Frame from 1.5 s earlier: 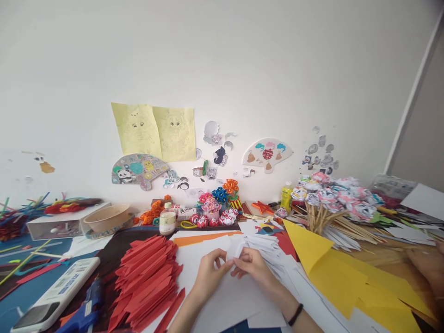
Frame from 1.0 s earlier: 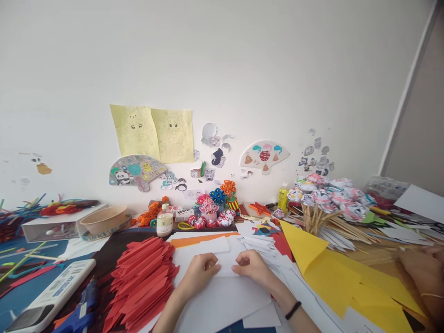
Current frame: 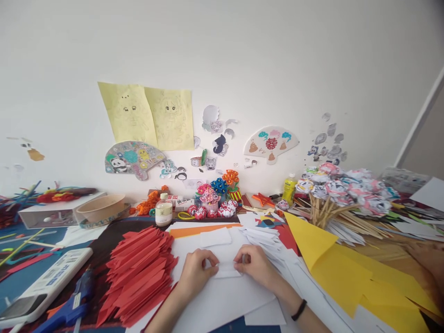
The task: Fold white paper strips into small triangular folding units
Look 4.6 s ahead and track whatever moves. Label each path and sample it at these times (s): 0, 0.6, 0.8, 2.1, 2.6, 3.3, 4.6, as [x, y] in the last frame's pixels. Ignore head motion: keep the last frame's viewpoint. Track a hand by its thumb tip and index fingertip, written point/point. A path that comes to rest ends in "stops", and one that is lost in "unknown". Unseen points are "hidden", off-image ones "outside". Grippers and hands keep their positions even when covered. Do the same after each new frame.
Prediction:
left hand: [216, 267]/[219, 265] [218, 262]/[221, 260] [222, 270]/[225, 265] [224, 268]/[224, 271] [223, 273]/[218, 277] [218, 267]/[220, 274] [220, 283]/[217, 284]
right hand: [236, 266]/[235, 265] [237, 266]/[238, 268] [236, 266]/[237, 266] [233, 266]/[230, 271] [232, 266]/[235, 275] [238, 269]/[233, 267] [244, 274]/[236, 279]

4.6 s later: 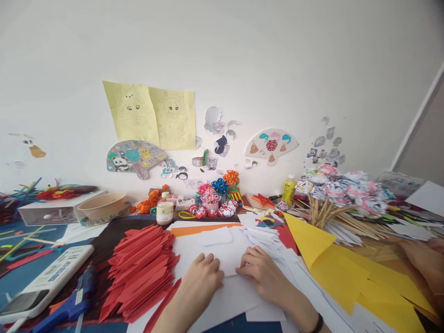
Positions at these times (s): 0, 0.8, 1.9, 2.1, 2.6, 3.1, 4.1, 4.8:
white paper strip: [230, 272] [229, 254] [265, 238] [264, 234] hidden hidden hidden hidden
white paper strip: [216, 237] [216, 237] [216, 237] [218, 233] [216, 236] [221, 237] [210, 259] [212, 264]
left hand: [222, 280]/[219, 280] [214, 257]/[218, 266] [204, 248]/[209, 249] [206, 241]/[209, 242] [210, 235]/[210, 238] [208, 247]/[219, 233] [212, 241]/[213, 243] [213, 243]/[213, 249]
right hand: [246, 270]/[238, 275] [246, 255]/[239, 255] [279, 238]/[276, 240] [278, 233]/[275, 230] [220, 230]/[218, 239] [225, 233]/[222, 242] [212, 249]/[213, 259] [219, 244]/[220, 249]

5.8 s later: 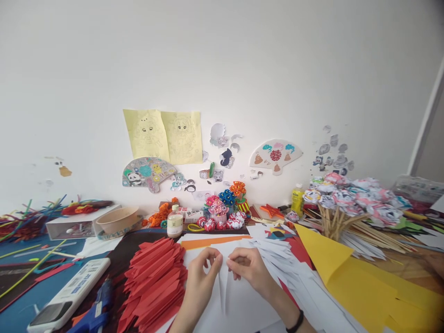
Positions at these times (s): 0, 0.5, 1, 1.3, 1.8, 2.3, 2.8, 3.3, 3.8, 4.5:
white paper strip: [223, 281] [230, 282] [230, 276] [230, 272] [237, 263] [233, 263] [230, 267] [231, 272] [232, 271] [234, 277]
left hand: [221, 255]/[221, 262] [226, 258]/[226, 269] [230, 261]/[227, 273] [231, 264]/[228, 275] [233, 271]/[233, 283] [231, 264]/[233, 284] [217, 254]/[220, 261] [219, 260]/[224, 255] [221, 256]/[221, 260] [221, 255]/[221, 265]
right hand: [228, 261]/[228, 267] [231, 258]/[232, 264] [234, 251]/[235, 257] [236, 249]/[236, 254] [244, 240]/[242, 243] [234, 252]/[227, 250] [227, 259]/[227, 259] [223, 260]/[234, 268] [225, 262]/[228, 268] [225, 261]/[236, 271]

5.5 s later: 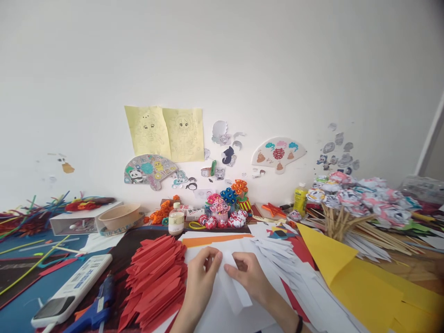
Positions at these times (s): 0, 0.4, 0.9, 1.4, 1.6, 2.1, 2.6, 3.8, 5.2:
white paper strip: [234, 279] [236, 279] [236, 279] [234, 247] [233, 245] [232, 244] [223, 245] [230, 245] [232, 246]
left hand: [220, 253]/[221, 260] [223, 258]/[220, 269] [223, 256]/[222, 262] [224, 255]/[219, 264] [226, 258]/[222, 268] [221, 266]/[229, 258] [218, 263]/[224, 265] [224, 256]/[221, 262] [227, 260]/[226, 275]
right hand: [226, 265]/[244, 270] [228, 262]/[245, 268] [227, 262]/[239, 270] [228, 255]/[228, 263] [230, 253]/[232, 263] [233, 253]/[243, 266] [230, 252]/[228, 261] [227, 257]/[222, 258] [228, 256]/[229, 266]

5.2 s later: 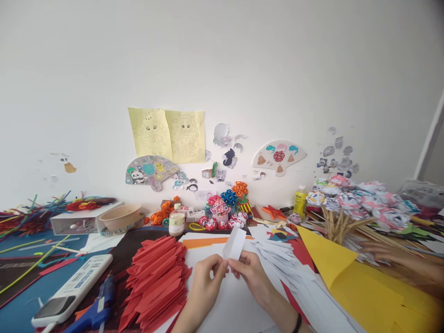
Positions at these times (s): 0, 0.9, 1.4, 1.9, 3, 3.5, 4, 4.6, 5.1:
white paper strip: [234, 247] [228, 275] [230, 272] [233, 274] [233, 278] [234, 278] [236, 277] [229, 245] [235, 247]
left hand: [228, 260]/[228, 276] [220, 259]/[223, 257] [223, 254]/[221, 259] [224, 257]/[224, 262] [223, 255]/[225, 261] [222, 256]/[222, 264] [225, 259]/[223, 270] [223, 254]/[220, 260] [230, 264]/[227, 261]
right hand: [230, 257]/[230, 266] [223, 262]/[241, 271] [225, 264]/[237, 276] [227, 261]/[245, 269] [228, 264]/[248, 269] [229, 265]/[250, 269] [229, 263]/[251, 268] [231, 255]/[228, 256] [234, 254]/[235, 267]

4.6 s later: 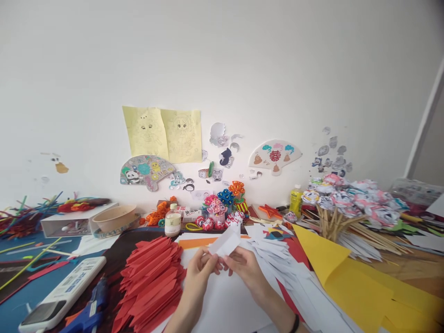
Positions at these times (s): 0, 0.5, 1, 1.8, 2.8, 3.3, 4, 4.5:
left hand: [219, 253]/[216, 260] [226, 263]/[223, 261] [221, 267]/[226, 273] [223, 258]/[222, 264] [224, 260]/[223, 264] [224, 260]/[219, 270] [221, 256]/[219, 268] [225, 258]/[223, 270]
right hand: [226, 255]/[224, 255] [230, 253]/[232, 267] [232, 262]/[230, 268] [224, 267]/[221, 267] [223, 263]/[220, 265] [225, 261]/[225, 267] [226, 260]/[226, 267] [227, 257]/[230, 264]

